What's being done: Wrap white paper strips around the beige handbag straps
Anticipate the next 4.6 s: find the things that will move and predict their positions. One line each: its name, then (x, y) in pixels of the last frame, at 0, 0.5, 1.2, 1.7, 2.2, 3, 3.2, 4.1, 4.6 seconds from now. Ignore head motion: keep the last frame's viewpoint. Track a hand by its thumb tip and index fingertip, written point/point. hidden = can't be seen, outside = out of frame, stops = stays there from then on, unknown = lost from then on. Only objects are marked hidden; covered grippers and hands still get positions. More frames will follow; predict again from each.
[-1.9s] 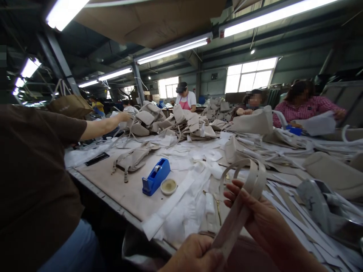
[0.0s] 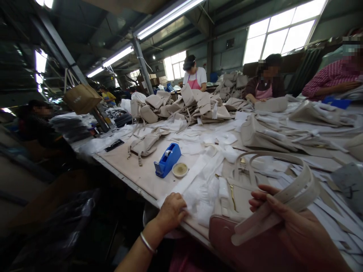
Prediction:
beige handbag with straps: (250, 223) (248, 220) (249, 222) (248, 221) (249, 223) (248, 223) (247, 223) (241, 226) (249, 227)
white paper strip: (204, 195) (204, 195) (202, 197) (186, 201) (191, 195) (195, 194) (200, 192) (201, 187) (202, 206)
left hand: (186, 213)/(186, 208) (177, 215)/(175, 208) (199, 201)/(199, 201) (196, 189)/(191, 187) (203, 199)/(195, 197) (204, 192)/(193, 193) (211, 192)/(196, 191) (217, 191)/(217, 185) unknown
right hand: (265, 196)/(262, 185) (263, 197)/(261, 186) (263, 193)/(260, 186) (260, 193)/(258, 185) (261, 191)/(259, 185) (259, 193)/(258, 185) (247, 189)/(241, 187) (220, 187)/(214, 185) (253, 188)/(243, 187)

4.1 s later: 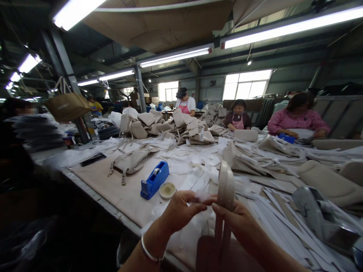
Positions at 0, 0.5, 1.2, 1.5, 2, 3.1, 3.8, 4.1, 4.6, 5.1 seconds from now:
beige handbag with straps: (230, 238) (236, 244) (254, 249) (255, 248) (251, 250) (244, 254) (242, 255) (243, 256) (246, 249) (246, 247)
white paper strip: (194, 206) (194, 226) (194, 261) (197, 261) (196, 265) (195, 267) (201, 269) (204, 269) (197, 259) (196, 261)
right hand: (213, 202)/(207, 202) (237, 205)/(229, 205) (260, 202)/(245, 207) (260, 198)/(244, 203) (251, 196)/(239, 202) (213, 231)/(210, 236) (215, 215)/(214, 228) (212, 228)/(214, 234) (247, 200)/(236, 205) (259, 191)/(255, 187)

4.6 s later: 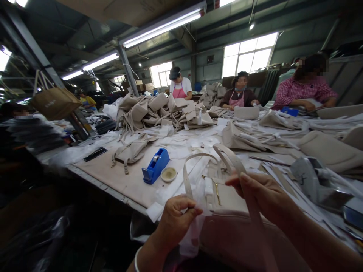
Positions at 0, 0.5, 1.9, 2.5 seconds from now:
white paper strip: (193, 230) (192, 233) (194, 237) (191, 240)
left hand: (202, 208)/(201, 214) (201, 208)/(200, 214) (203, 213)/(205, 216) (203, 214)/(205, 224)
right hand: (239, 175)/(229, 181) (251, 166)/(248, 162) (252, 169)/(247, 165) (210, 197)/(200, 188)

